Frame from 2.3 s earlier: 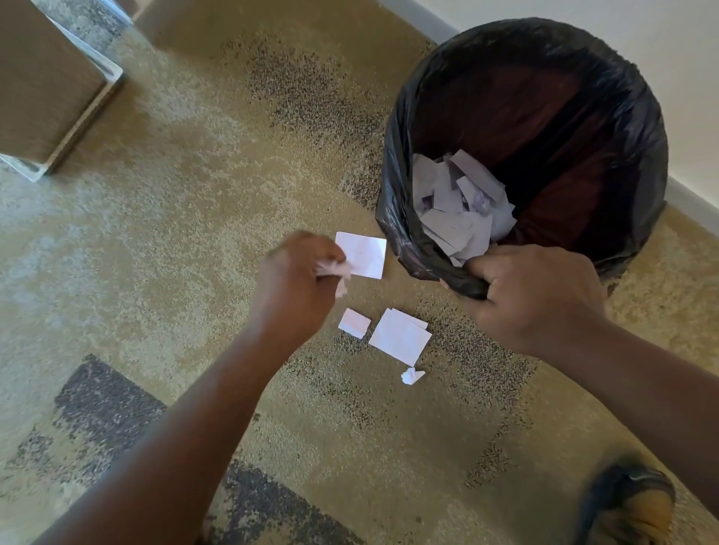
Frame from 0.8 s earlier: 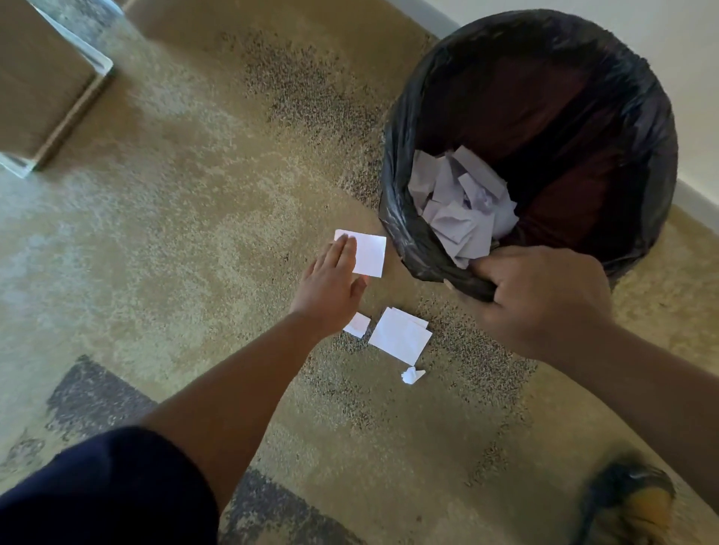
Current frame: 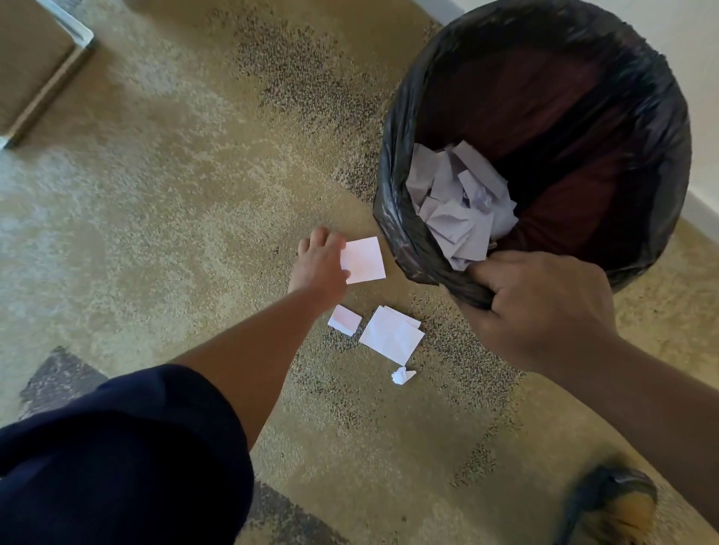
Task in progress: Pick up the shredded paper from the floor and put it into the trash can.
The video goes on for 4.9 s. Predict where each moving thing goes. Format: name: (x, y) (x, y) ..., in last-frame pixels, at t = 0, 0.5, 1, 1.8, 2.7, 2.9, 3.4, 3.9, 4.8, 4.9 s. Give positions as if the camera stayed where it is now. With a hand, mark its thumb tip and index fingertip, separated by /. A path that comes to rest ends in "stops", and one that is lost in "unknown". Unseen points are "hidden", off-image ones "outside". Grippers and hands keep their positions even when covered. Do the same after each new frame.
round trash can with black liner: (532, 148) (535, 156) (535, 156) (535, 159) (536, 154) (534, 153) (532, 158) (535, 151) (542, 156) (540, 161)
square white paper piece: (362, 260) (357, 317) (357, 330) (398, 343) (514, 201) hidden hidden hidden hidden hidden
large folded white paper piece: (392, 335) (392, 335) (392, 335) (413, 344) (509, 218) hidden hidden hidden hidden hidden
tiny crumpled paper scrap: (402, 375) (402, 375) (402, 375) (402, 375) (402, 375) (402, 375) (406, 378) (451, 384) hidden hidden
left hand: (345, 270)/(341, 243) (346, 320)/(344, 302) (341, 325)/(346, 315) (383, 334)/(398, 332) (465, 215)/(499, 166) (436, 234)/(433, 212) (405, 388)/(411, 353) (439, 381)/(459, 371) (463, 193)/(481, 162) (459, 192)/(477, 161)
right hand: (452, 295)/(477, 295) (449, 292)/(477, 293) (449, 292)/(476, 297) (449, 294)/(479, 299) (454, 291)/(464, 280) (452, 291)/(467, 284) (451, 291)/(472, 289) (455, 292)/(471, 288) (451, 293)/(472, 287) (435, 316)/(471, 284)

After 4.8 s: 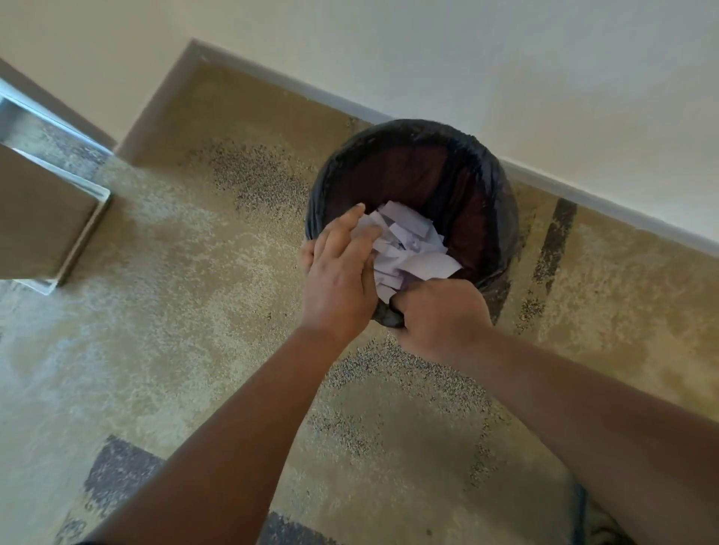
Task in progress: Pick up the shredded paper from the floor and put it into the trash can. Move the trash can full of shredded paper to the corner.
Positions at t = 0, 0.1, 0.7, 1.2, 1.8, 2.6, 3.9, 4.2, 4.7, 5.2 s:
round trash can with black liner: (412, 219) (412, 223) (415, 224) (404, 194) hidden hidden outside outside outside outside
left hand: (367, 255)/(375, 232) (365, 255)/(373, 232) (322, 204)/(334, 195) (218, 155)/(245, 137) unknown
right hand: (380, 322)/(401, 314) (369, 341)/(399, 312) (509, 227)/(494, 221) (583, 178)/(553, 146) unknown

